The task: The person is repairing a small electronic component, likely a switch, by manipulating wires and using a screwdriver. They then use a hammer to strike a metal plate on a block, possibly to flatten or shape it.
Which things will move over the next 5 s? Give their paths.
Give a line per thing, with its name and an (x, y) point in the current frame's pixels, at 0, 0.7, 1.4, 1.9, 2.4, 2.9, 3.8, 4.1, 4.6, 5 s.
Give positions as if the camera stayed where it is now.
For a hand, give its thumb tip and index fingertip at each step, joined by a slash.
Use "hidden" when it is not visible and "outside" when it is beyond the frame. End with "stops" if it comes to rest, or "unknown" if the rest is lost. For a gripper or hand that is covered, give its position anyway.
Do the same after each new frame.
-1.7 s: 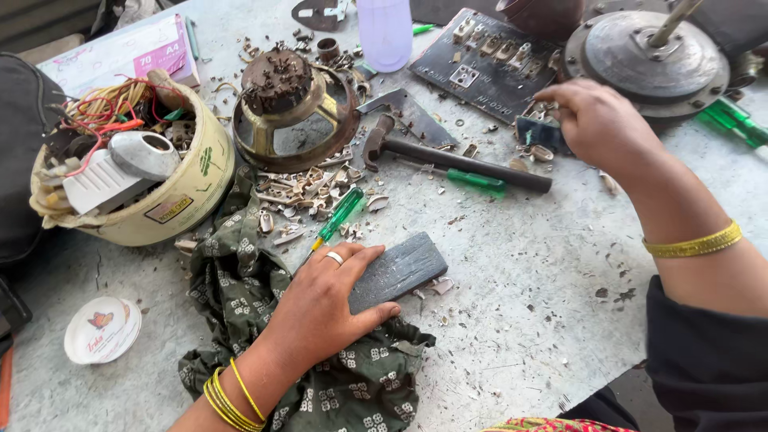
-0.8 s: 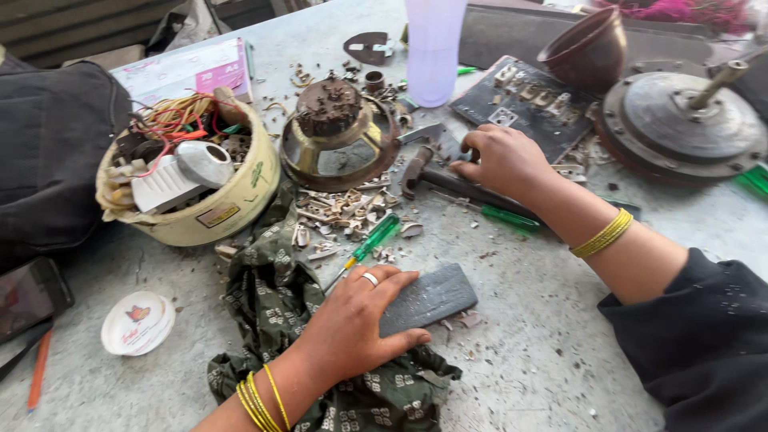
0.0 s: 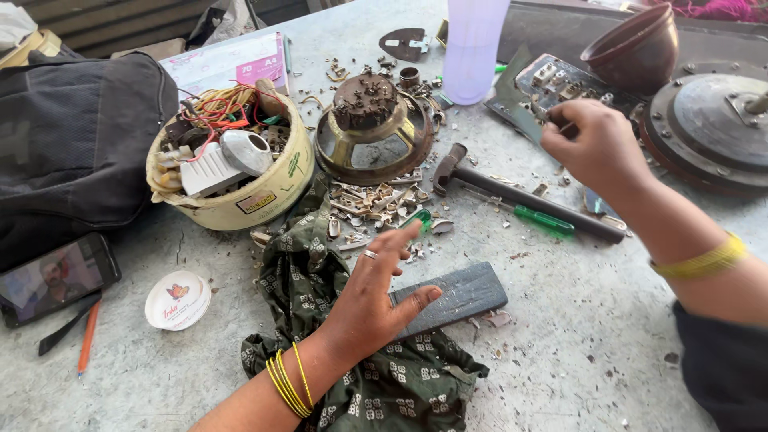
claw hammer with dark handle: (514, 194) (507, 188) (507, 173) (508, 240) (462, 261) (466, 251) (526, 248) (495, 257) (525, 275) (496, 243)
light blue L-shaped plate with terminals: (518, 110) (440, 288) (442, 290) (437, 288) (437, 291) (436, 292) (441, 294) (442, 293) stops
left hand: (438, 294)/(415, 223) (406, 262)/(390, 215) (410, 306)/(408, 270) (397, 302)/(402, 283) (397, 301)/(400, 285) (400, 306)/(397, 290) (427, 321)/(429, 298) (425, 318)/(427, 299) (421, 317)/(421, 299) (428, 316)/(426, 290)
right hand: (547, 135)/(548, 134) (504, 208)/(507, 175) (522, 196)/(530, 184) (519, 279)/(484, 232) (514, 283)/(467, 250) (519, 287)/(478, 242) (542, 294)/(500, 251) (545, 293)/(506, 258) (537, 303)/(491, 263) (533, 286)/(502, 235)

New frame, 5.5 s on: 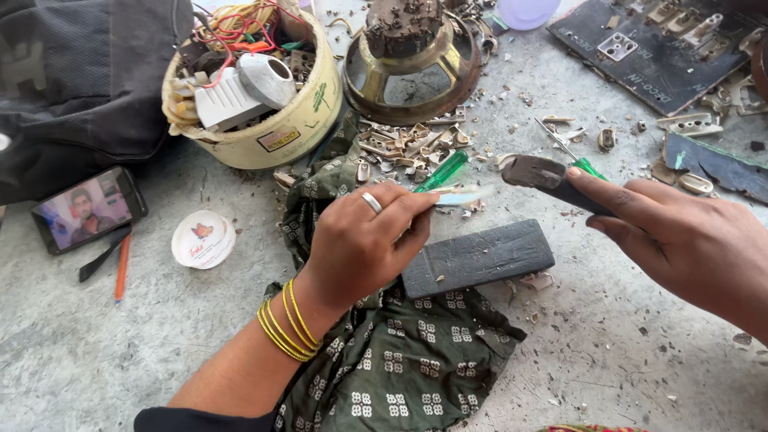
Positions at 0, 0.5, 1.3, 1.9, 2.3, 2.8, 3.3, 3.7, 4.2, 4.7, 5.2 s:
claw hammer with dark handle: (562, 186) (576, 192) (568, 225) (589, 226) (631, 220) (512, 254) (561, 185) (562, 201) (581, 215) stops
light blue L-shaped plate with terminals: (454, 198) (499, 260) (479, 256) (467, 247) (469, 247) (464, 249) (477, 255) (463, 275) (483, 278) (485, 276) (488, 261)
left hand: (430, 223)/(429, 203) (484, 294)/(486, 248) (467, 276)/(464, 220) (451, 269)/(449, 221) (452, 271)/(449, 220) (453, 271)/(449, 221) (449, 264)/(456, 218) (447, 255)/(459, 250) (466, 272)/(474, 253) (467, 269)/(477, 252) (449, 241)/(434, 178)
right hand: (589, 230)/(569, 173) (559, 228)/(531, 179) (556, 257)/(525, 211) (596, 268)/(568, 223) (594, 289)/(556, 241) (571, 277)/(521, 239) (598, 227)/(576, 179) (560, 233)/(537, 205) (498, 274)/(496, 261) (508, 273)/(500, 262) (518, 256)/(507, 245)

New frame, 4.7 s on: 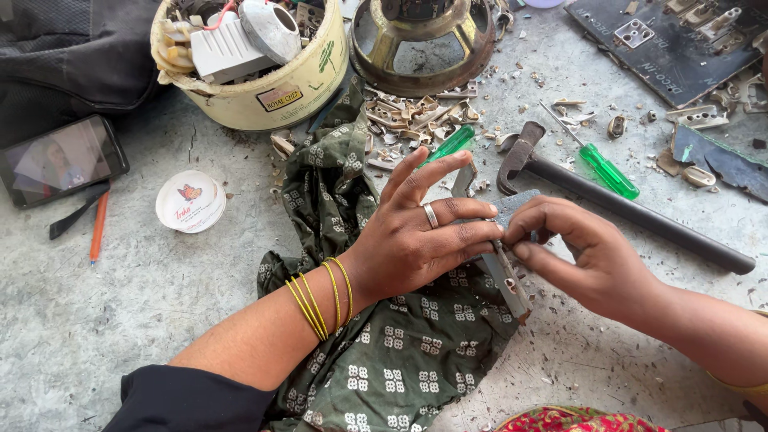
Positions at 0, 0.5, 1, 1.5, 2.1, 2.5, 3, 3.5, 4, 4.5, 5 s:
claw hammer with dark handle: (604, 200) (604, 200) (577, 185) (586, 155) (638, 197) (543, 234) (528, 238) (541, 219) (511, 221) (533, 202) (544, 188)
light blue L-shaped plate with terminals: (498, 258) (503, 243) (494, 226) (457, 196) (448, 236) (441, 240) (462, 244) (461, 241) (475, 230) (475, 239) (467, 233)
left hand: (480, 250)/(495, 232) (467, 219)/(462, 150) (454, 192)/(443, 158) (415, 159)/(404, 148) (438, 187)/(439, 162) (444, 199)/(432, 167) (436, 189)/(446, 165) (431, 191)/(443, 164) (440, 181)/(453, 155) (438, 187)/(444, 149) (432, 188)/(439, 149)
right hand: (520, 257)/(512, 245) (529, 240)/(518, 229) (567, 201)/(570, 155) (614, 192)/(595, 147) (622, 237)/(613, 198) (577, 273)/(566, 247) (553, 257)/(511, 228) (580, 249)/(568, 224) (528, 235)/(514, 209) (529, 231)/(509, 200) (574, 229)/(560, 207)

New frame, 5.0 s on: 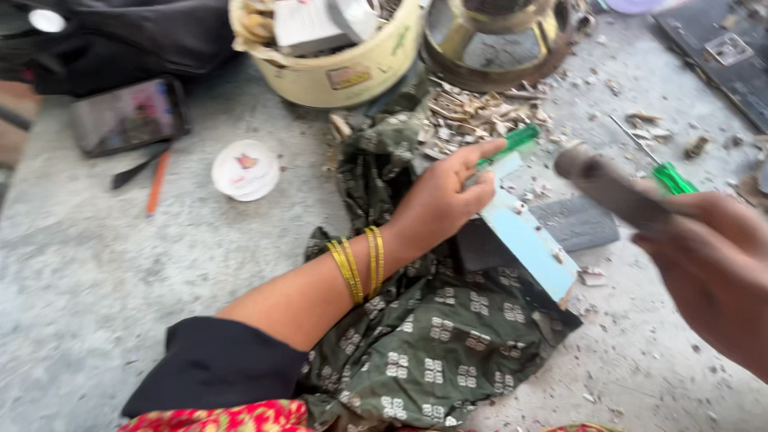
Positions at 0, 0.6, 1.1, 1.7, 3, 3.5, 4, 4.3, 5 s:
claw hammer with dark handle: (618, 196) (585, 214) (658, 193) (638, 202) (633, 203) (673, 162) (641, 157) outside (658, 153)
light blue L-shaped plate with terminals: (523, 234) (525, 230) (523, 230) (542, 218) (542, 214) (540, 207) (537, 207) (539, 207) (541, 217)
left hand: (493, 185)/(503, 147) (492, 182)/(505, 144) (487, 172)/(504, 145) (509, 228)/(500, 189) (518, 248)/(521, 215) (528, 299)/(514, 211) (519, 279)/(517, 217) (513, 271)/(516, 218) (514, 274)/(517, 227)
right hand: (641, 243)/(631, 218) (617, 260)/(579, 210) (658, 246)/(653, 191) (642, 243)/(629, 193) (657, 256)/(651, 220) (661, 221)/(660, 193) (645, 214)/(625, 173) (680, 213)/(667, 175) (657, 228)/(635, 177)

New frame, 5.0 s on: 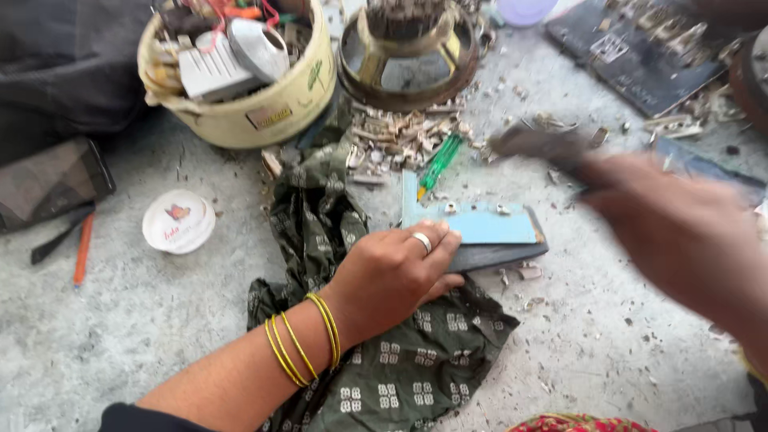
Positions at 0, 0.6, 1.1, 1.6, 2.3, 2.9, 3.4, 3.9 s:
claw hammer with dark handle: (558, 152) (576, 147) (572, 155) (614, 133) (535, 197) (539, 174) stops
light blue L-shaped plate with terminals: (470, 224) (473, 223) (472, 225) (472, 223) (462, 218) (482, 221) (479, 227) (478, 242)
left hand: (455, 284)/(450, 237) (456, 284)/(452, 238) (456, 284)/(452, 239) (458, 286)/(458, 236) (457, 286)/(460, 224) (462, 250)/(451, 216) (453, 259)/(453, 207) (467, 289)/(456, 228)
right hand: (576, 217)/(550, 172) (592, 196)/(583, 145) (582, 212)/(573, 164) (610, 199)/(598, 161) (581, 228)/(559, 190) (531, 215)/(522, 156) (540, 252)/(536, 174) (535, 265)/(523, 188)

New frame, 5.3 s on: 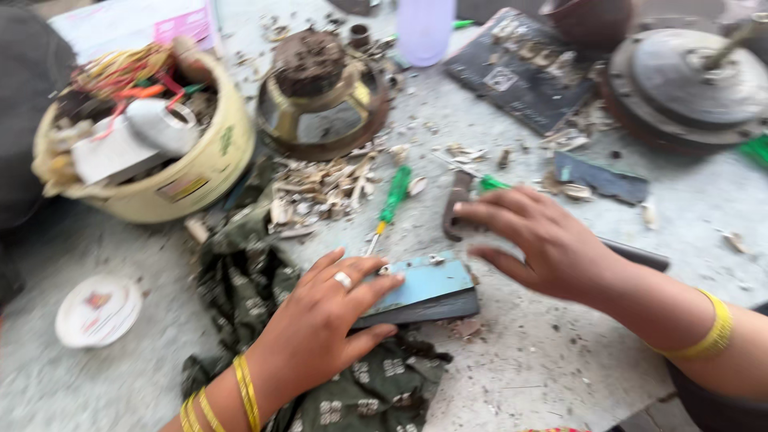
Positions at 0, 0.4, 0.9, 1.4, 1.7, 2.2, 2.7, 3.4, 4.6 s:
claw hammer with dark handle: (528, 228) (530, 226) (496, 190) (466, 255) (577, 200) (498, 197) (472, 213) (475, 205) (468, 194)
light blue L-shaped plate with terminals: (408, 284) (413, 282) (410, 278) (398, 268) (407, 270) (410, 267) (410, 282) (406, 281) (399, 275)
left hand: (390, 332)/(397, 279) (396, 339)/(395, 294) (399, 333)/(405, 282) (398, 323)/(400, 275) (397, 326)/(400, 277) (402, 316)/(393, 266) (400, 324)/(397, 278) (393, 322)/(397, 295) (376, 322)/(387, 300)
right hand: (476, 261)/(462, 209) (483, 235)/(480, 197) (504, 218)/(493, 181) (505, 266)/(477, 226) (510, 257)/(487, 206) (513, 218)/(507, 192) (485, 231)/(470, 192) (488, 226)/(501, 218) (488, 231)/(470, 195)

